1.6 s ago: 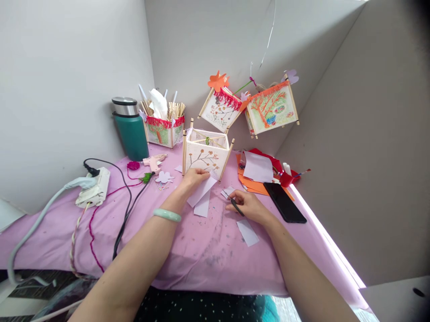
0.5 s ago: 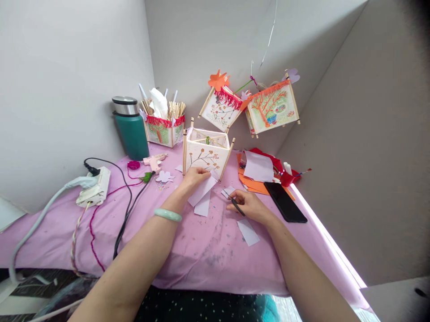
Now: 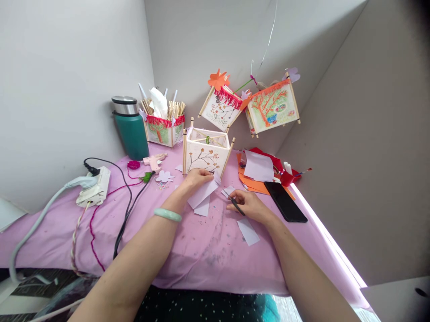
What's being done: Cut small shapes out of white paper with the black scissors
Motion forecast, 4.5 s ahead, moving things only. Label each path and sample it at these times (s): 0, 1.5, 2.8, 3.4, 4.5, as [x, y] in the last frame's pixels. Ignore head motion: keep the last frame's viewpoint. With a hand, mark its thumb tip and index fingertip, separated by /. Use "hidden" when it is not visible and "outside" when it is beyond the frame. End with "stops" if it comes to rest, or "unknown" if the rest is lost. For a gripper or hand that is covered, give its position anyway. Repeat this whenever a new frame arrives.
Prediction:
left hand: [214, 178]/[212, 180] [212, 174]/[209, 173] [218, 185]/[209, 183] stops

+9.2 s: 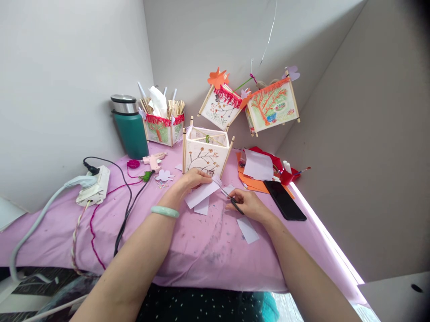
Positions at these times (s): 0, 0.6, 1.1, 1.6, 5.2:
left hand: [215, 183]/[212, 184] [216, 183]/[212, 183] [212, 176]/[208, 176] [210, 180]/[208, 181] [210, 189]/[212, 192]
right hand: [225, 207]/[229, 201] [224, 207]/[230, 201] [228, 205]/[230, 199] [240, 199]/[236, 190] unknown

